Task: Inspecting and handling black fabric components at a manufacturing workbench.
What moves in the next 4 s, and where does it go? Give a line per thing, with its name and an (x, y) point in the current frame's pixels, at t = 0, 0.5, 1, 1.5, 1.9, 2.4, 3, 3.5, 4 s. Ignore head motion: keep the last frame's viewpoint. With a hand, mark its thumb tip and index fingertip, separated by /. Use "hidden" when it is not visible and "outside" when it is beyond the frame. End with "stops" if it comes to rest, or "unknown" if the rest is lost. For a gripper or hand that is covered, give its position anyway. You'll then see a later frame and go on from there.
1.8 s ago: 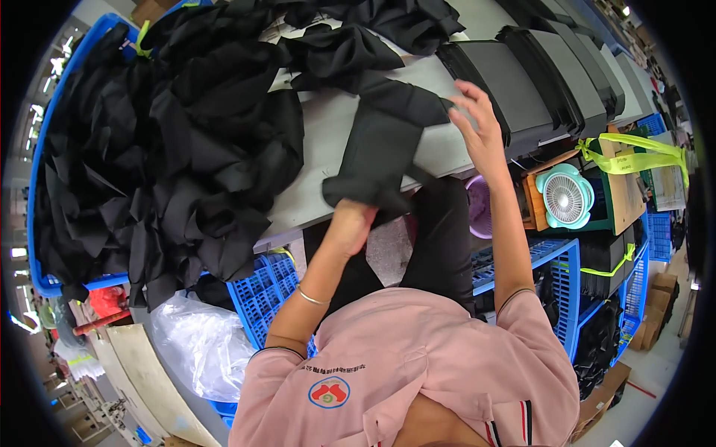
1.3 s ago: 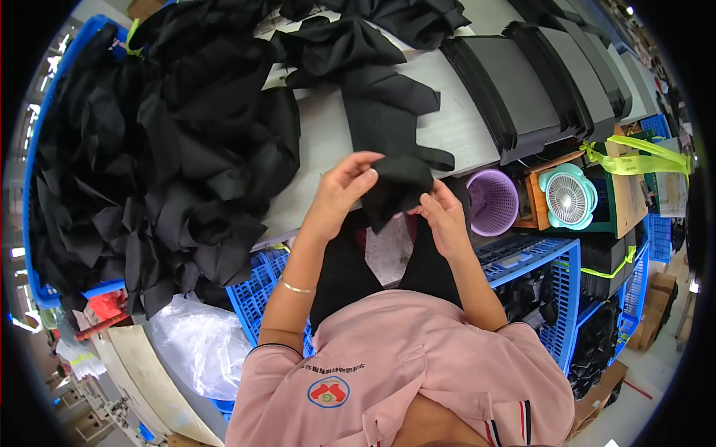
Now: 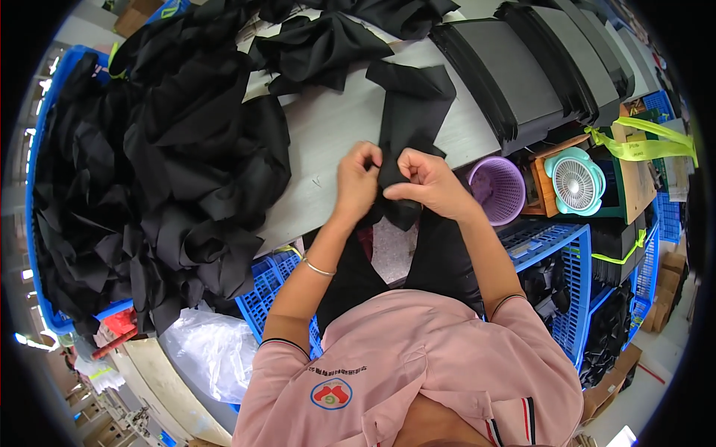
black fabric pouch with strap loop: (409, 132) (400, 109) (405, 113) (405, 115) (405, 115) (405, 115) (422, 110) (439, 152) (448, 170)
dark gray stiffener sheet: (512, 69) (512, 69) (512, 69) (528, 73) (448, 189) (432, 220) (437, 209) hidden hidden
left hand: (374, 168)/(372, 163) (373, 158)/(364, 155) (401, 122)/(396, 109) (448, 186)/(446, 156) (449, 237)/(471, 187) (451, 239)/(458, 221) (393, 174)/(409, 149) (420, 248)/(430, 223) (421, 237)/(422, 199)
right hand: (399, 185)/(417, 174) (426, 158)/(437, 131) (477, 122)/(492, 108) (524, 102)/(525, 100) (470, 262)/(470, 253) (452, 265)/(471, 234) (451, 234)/(457, 204) (445, 184)/(438, 164) (458, 190)/(439, 168)

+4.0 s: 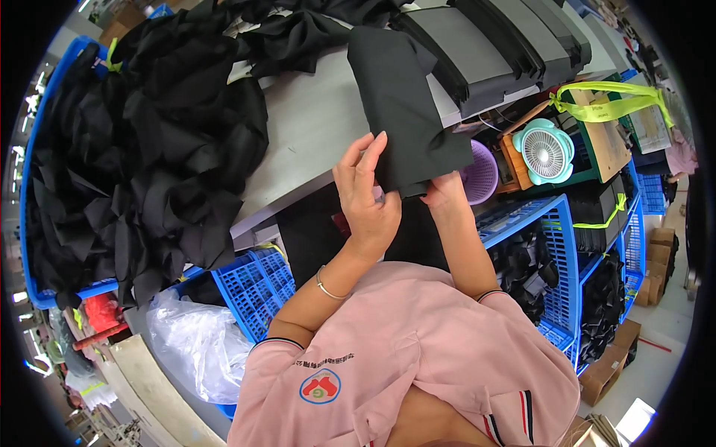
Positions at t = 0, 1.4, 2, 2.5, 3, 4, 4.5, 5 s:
black fabric pouch with strap loop: (403, 112) (380, 104) (385, 107) (382, 136) (416, 196) hidden hidden hidden
black fabric pouch with strap loop: (304, 40) (304, 40) (304, 40) (304, 40) (304, 40) (304, 40) (304, 40) (342, 59)
left hand: (389, 182)/(382, 137) (357, 172)/(362, 156) (375, 176)/(371, 166) (339, 174)/(342, 166) (352, 174)/(378, 173) (391, 205)/(395, 201) (352, 176)/(361, 170) (349, 149)/(342, 126)
right hand: (418, 137)/(400, 124) (382, 166)/(380, 152) (370, 169)/(368, 154) (374, 196)/(373, 186) (446, 186)/(439, 176) (557, 273)/(560, 275) (375, 77)/(376, 65) (363, 101)/(366, 93)

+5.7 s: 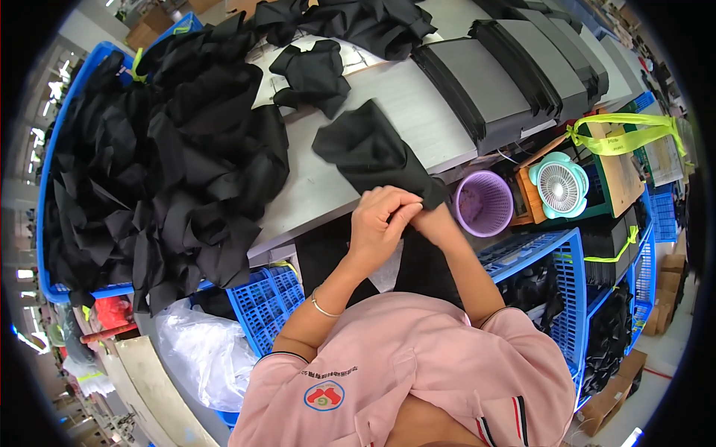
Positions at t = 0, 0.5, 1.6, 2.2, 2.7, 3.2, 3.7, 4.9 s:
black fabric pouch with strap loop: (376, 154) (403, 184) (414, 173) (376, 194) (404, 239) (396, 270) (354, 247) (364, 221)
left hand: (414, 210)/(414, 206) (436, 262)/(435, 253) (401, 212)/(392, 196) (337, 151)/(341, 152) (375, 203)/(390, 206) (403, 244)/(401, 219) (374, 205)/(368, 177) (335, 216)/(366, 206)
right hand: (404, 200)/(401, 187) (401, 173)/(389, 159) (404, 167)/(396, 152) (433, 237)/(417, 222) (429, 182)/(419, 192) (353, 249)/(351, 250) (391, 225)/(403, 199) (401, 194)/(405, 169)

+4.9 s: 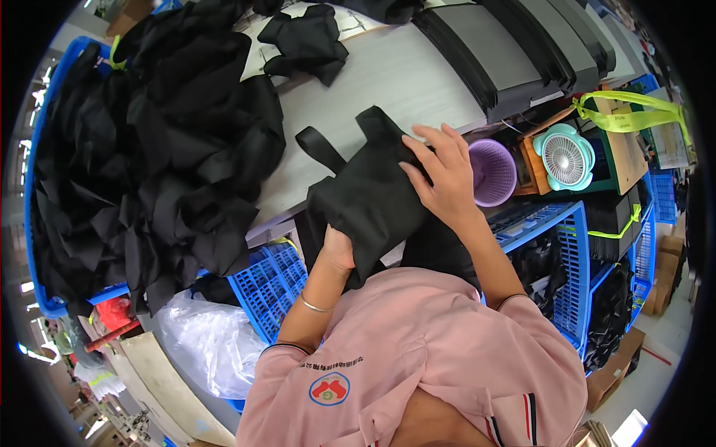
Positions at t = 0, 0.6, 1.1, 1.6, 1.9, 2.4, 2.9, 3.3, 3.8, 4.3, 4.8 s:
black fabric pouch with strap loop: (371, 196) (367, 104) (375, 102) (377, 101) (381, 96) (384, 78) (374, 71) (374, 71) (374, 71) (374, 71) (402, 69)
dark gray stiffener sheet: (490, 47) (490, 47) (490, 47) (490, 47) (490, 47) (490, 47) (487, 39) (473, 94) (386, 173) (400, 169) (421, 154)
left hand: (338, 190)/(370, 178) (347, 164)/(353, 149) (319, 111)/(343, 103) (323, 121)/(340, 105) (364, 125)/(355, 102) (354, 125)/(324, 95) (361, 140)/(337, 117) (420, 165)/(426, 138) (408, 189)/(417, 168) (353, 137)/(344, 122) (386, 137)/(414, 102)
right hand: (410, 165)/(415, 138) (438, 74)/(447, 61) (396, 122)/(392, 112) (429, 107)/(404, 111) (396, 121)/(394, 115) (421, 110)/(431, 88) (481, 62)/(494, 51) (480, 131)/(484, 125) (438, 223)/(442, 220) (431, 206)/(430, 181) (428, 162)/(431, 135)

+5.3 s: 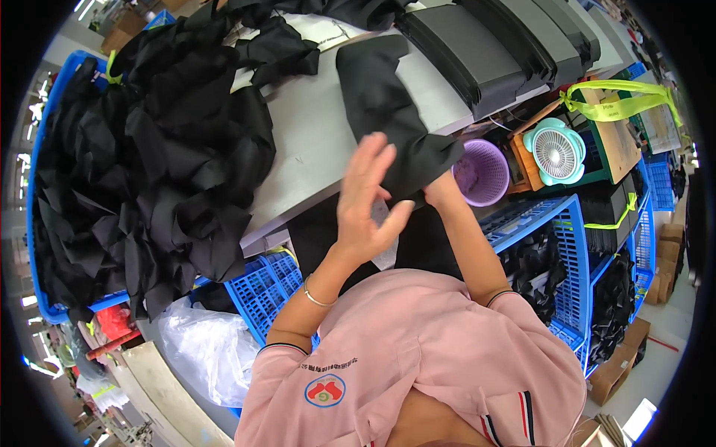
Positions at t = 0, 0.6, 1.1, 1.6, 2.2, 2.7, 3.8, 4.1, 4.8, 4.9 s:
black fabric pouch with strap loop: (389, 117) (399, 131) (385, 138) (409, 117) (391, 115) (381, 127) (385, 212) (384, 201) (392, 205) (379, 195)
dark gray stiffener sheet: hidden hidden hidden hidden hidden hidden (374, 166) (374, 161) (409, 174) (390, 161)
left hand: (397, 199)/(395, 151) (396, 192)/(400, 147) (391, 203)/(382, 148) (373, 185)/(360, 151) (388, 189)/(391, 177) (361, 195)/(350, 190) (353, 204)/(362, 192) (373, 208)/(369, 191) (362, 206)/(358, 199) (363, 199)/(359, 194)
right hand: (408, 151)/(402, 138) (427, 153)/(408, 137) (409, 149)/(390, 137) (388, 163)/(391, 144) (374, 180)/(370, 165) (369, 190)/(374, 185) (412, 213)/(405, 198) (410, 202)/(420, 194) (451, 145)/(455, 127) (457, 142)/(458, 124)

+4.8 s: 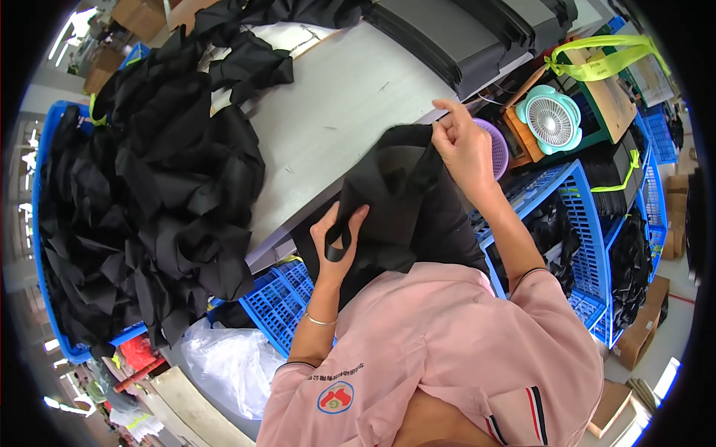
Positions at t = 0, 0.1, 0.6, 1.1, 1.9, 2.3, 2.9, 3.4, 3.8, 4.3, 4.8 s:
black fabric pouch with strap loop: (386, 201) (372, 193) (387, 201) (397, 201) (454, 206) (497, 216) (582, 299) hidden hidden hidden hidden
black fabric pouch, crumpled: (251, 65) (251, 65) (251, 65) (251, 65) (251, 65) (251, 65) (251, 65) (251, 65) (245, 66) (327, 113) (346, 114)
dark gray stiffener sheet: (397, 168) (377, 157) (372, 153) (379, 154) hidden hidden hidden hidden hidden hidden hidden
left hand: (358, 206)/(353, 200) (357, 200)/(353, 195) (361, 200)/(368, 187) (344, 198)/(376, 188) (420, 193)/(422, 181) (487, 227)/(483, 202) (442, 223)/(441, 215) (408, 220)/(413, 214) (380, 217)/(387, 207) (353, 147)/(328, 128) (338, 131)/(338, 131)
right hand: (438, 131)/(439, 112) (443, 126)/(441, 108) (407, 189)/(395, 185) (410, 220)/(412, 200) (482, 241)/(488, 240) (506, 248)/(507, 235) (567, 310)/(566, 309) (389, 136)/(384, 124) (275, 75)/(269, 67) (372, 158)/(366, 158) (368, 165)/(357, 153)

